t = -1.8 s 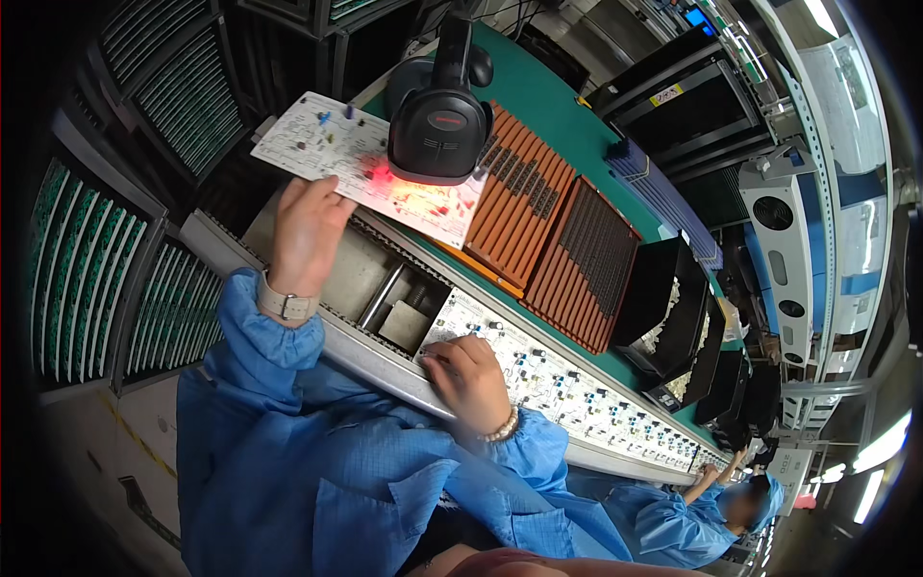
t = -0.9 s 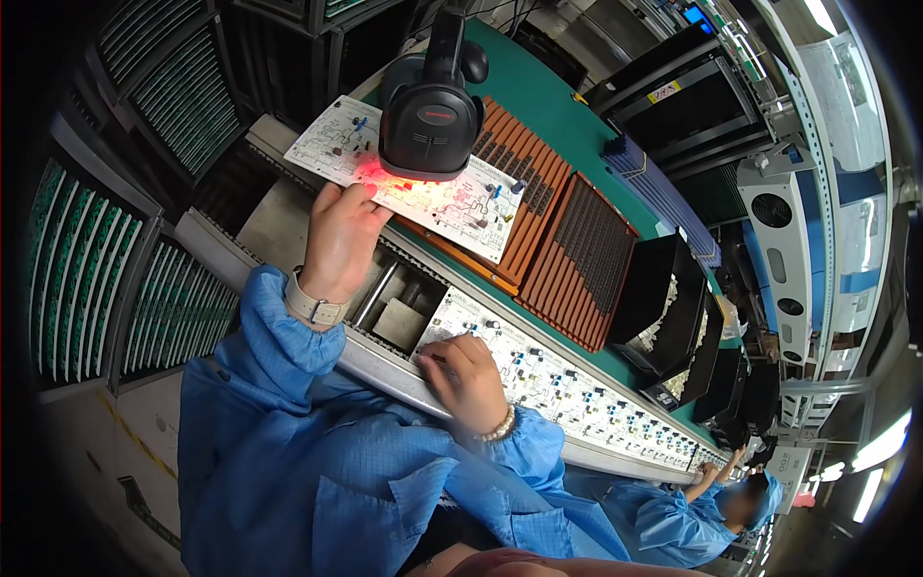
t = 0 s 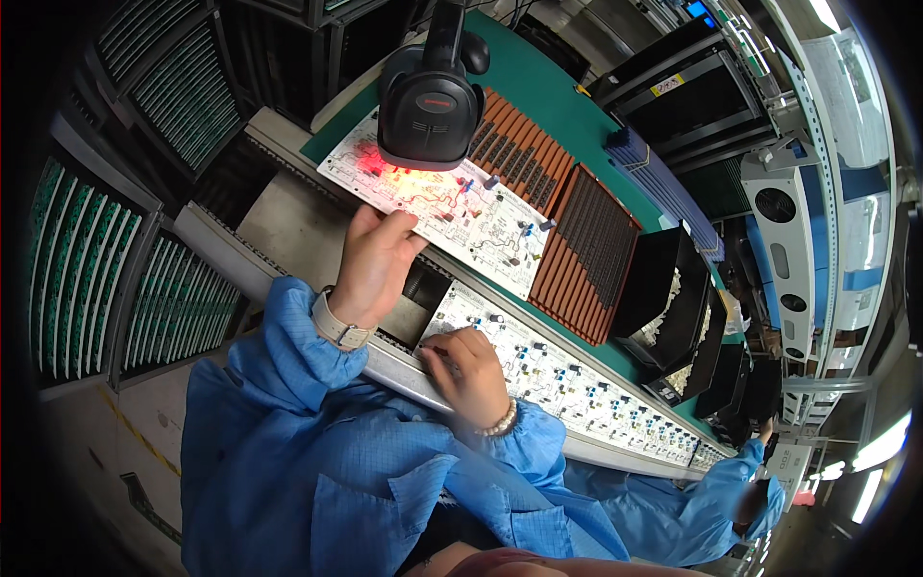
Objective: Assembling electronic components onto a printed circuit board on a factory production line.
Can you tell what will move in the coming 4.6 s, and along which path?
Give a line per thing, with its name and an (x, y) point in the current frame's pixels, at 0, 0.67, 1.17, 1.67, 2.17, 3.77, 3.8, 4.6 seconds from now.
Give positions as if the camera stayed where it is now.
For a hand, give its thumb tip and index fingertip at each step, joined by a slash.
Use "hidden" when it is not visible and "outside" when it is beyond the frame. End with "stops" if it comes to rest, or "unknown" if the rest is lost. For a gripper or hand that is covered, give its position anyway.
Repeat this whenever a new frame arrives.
white circuit board panel: (437, 206) (462, 215) (358, 254) (358, 260) (365, 269) (397, 291) (393, 292) (400, 272)
left hand: (413, 212)/(420, 179) (436, 211)/(443, 175) (287, 264)/(297, 221) (295, 264)/(305, 229) (306, 279)/(311, 238) (264, 223)/(254, 217) (261, 222)/(252, 217) (260, 204)/(256, 200)
right hand: (426, 354)/(430, 345) (425, 353)/(429, 345) (426, 355)/(430, 345) (427, 357)/(431, 349) (421, 363)/(435, 355) (389, 346)/(404, 347) (386, 346)/(401, 348) (379, 332)/(392, 334)

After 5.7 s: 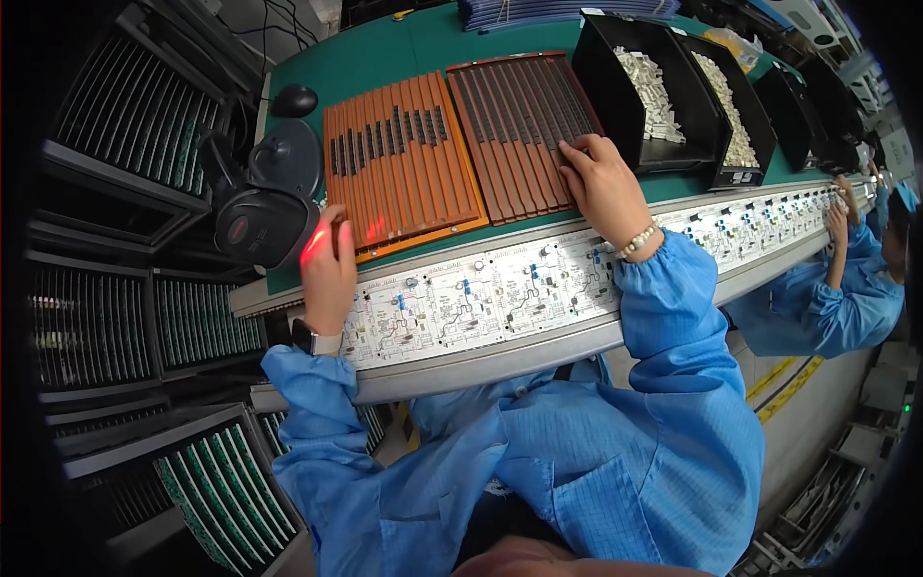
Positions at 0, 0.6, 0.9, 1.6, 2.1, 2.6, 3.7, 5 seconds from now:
left hand: (340, 227)/(338, 213) (351, 206)/(350, 190) (355, 210)/(353, 203) (472, 307)/(475, 294) (475, 306)/(476, 296) (476, 306)/(481, 293) (391, 186)/(392, 165) (394, 193)/(391, 183)
right hand: (566, 168)/(563, 145) (570, 170)/(566, 158) (571, 169)/(568, 160) (509, 288)/(515, 279) (512, 289)/(510, 276) (512, 287)/(511, 276) (489, 327)/(484, 317) (470, 337)/(460, 326)

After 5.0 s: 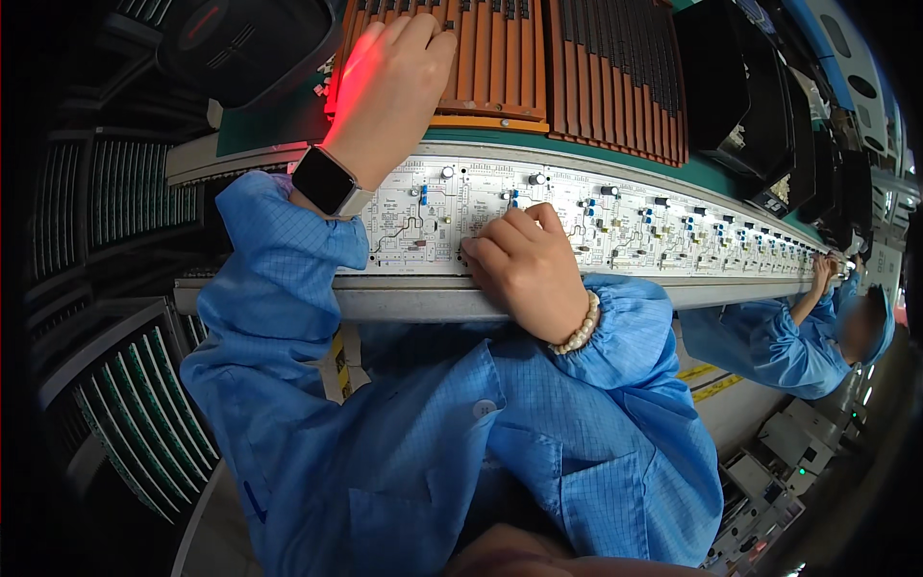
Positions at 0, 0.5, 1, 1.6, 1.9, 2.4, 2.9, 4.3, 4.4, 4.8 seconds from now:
left hand: (444, 56)/(445, 43) (423, 160)/(431, 139) (433, 294)/(439, 274) (433, 283)/(443, 269) (413, 238)/(423, 220) (417, 226)/(421, 210) (425, 224)/(430, 211) (421, 211)/(434, 190) (410, 104)/(424, 84) (420, 46)/(423, 33)
right hand: (479, 260)/(473, 245) (496, 282)/(478, 241) (487, 289)/(479, 253) (550, 232)/(535, 195) (618, 99)/(622, 65) (617, 111)/(618, 94) (610, 113)/(617, 93) (616, 122)/(619, 112) (615, 124)/(617, 112) (619, 136)/(620, 126)

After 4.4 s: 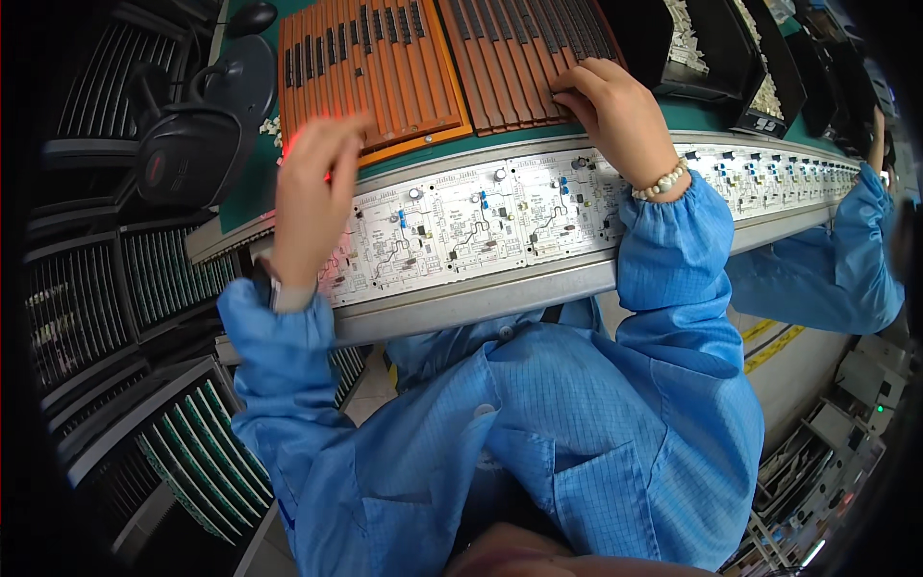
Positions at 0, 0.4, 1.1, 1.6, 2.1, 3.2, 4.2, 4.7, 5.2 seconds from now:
left hand: (356, 147)/(364, 125) (356, 91)/(356, 78) (362, 90)/(356, 82) (365, 92)/(360, 82) (365, 90)/(360, 81) (359, 94)/(356, 91) (365, 89)/(358, 78) (332, 200)/(327, 187) (353, 258)/(352, 245)
right hand: (562, 94)/(560, 81) (571, 105)/(568, 94) (398, 277)/(396, 266) (387, 278)/(391, 274) (386, 266)/(377, 265) (403, 267)/(393, 262) (533, 52)/(520, 24) (512, 69)/(501, 53) (514, 80)/(512, 72)

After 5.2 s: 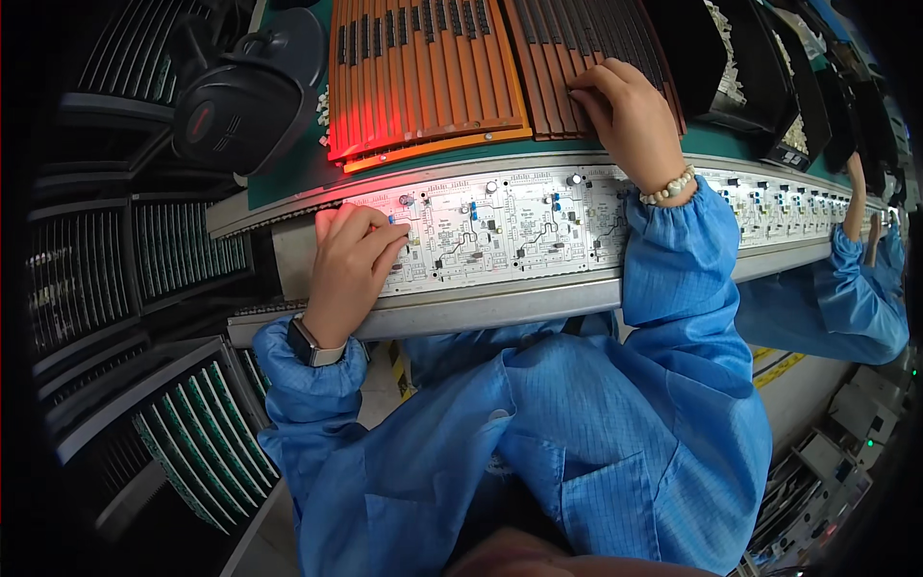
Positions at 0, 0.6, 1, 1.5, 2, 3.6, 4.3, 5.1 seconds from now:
left hand: (398, 245)/(400, 231) (399, 249)/(402, 236) (401, 264)/(408, 237) (307, 145)/(302, 125) (313, 134)/(299, 111) (316, 110)/(313, 96) (244, 150)/(248, 146) (500, 218)/(499, 210)
right hand: (581, 90)/(580, 82) (579, 93)/(577, 84) (576, 93)/(575, 84) (583, 100)/(578, 87) (507, 195)/(472, 181) (435, 275)/(398, 247) (687, 69)/(690, 46) (703, 26)/(704, 13)

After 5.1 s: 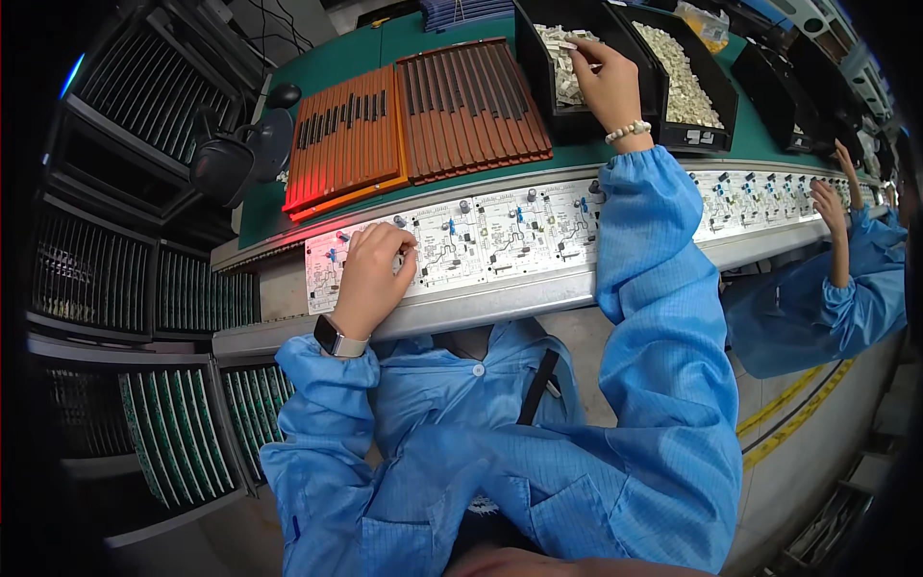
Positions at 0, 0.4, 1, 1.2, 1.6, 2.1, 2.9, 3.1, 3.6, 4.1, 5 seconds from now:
small white connector: (568, 46) (559, 50) (454, 170) (426, 263) (435, 277) (435, 282) hidden hidden hidden hidden hidden
left hand: (411, 251)/(409, 245) (412, 249)/(410, 244) (282, 206)/(281, 207) (273, 190)/(268, 190) (283, 174)/(282, 180) (275, 178)/(277, 180) (276, 180)/(274, 180) (279, 181)/(278, 178) (280, 183)/(279, 177) (283, 183)/(282, 177) (290, 187)/(291, 181)
right hand: (569, 51)/(570, 39) (554, 55)/(555, 42) (456, 176)/(454, 169) (433, 266)/(416, 260) (444, 279)/(439, 267) (444, 280)/(435, 277) (570, 86)/(578, 87) (571, 87)/(577, 87) (568, 79)/(571, 76) (567, 64)/(572, 68) (565, 76)/(567, 75)

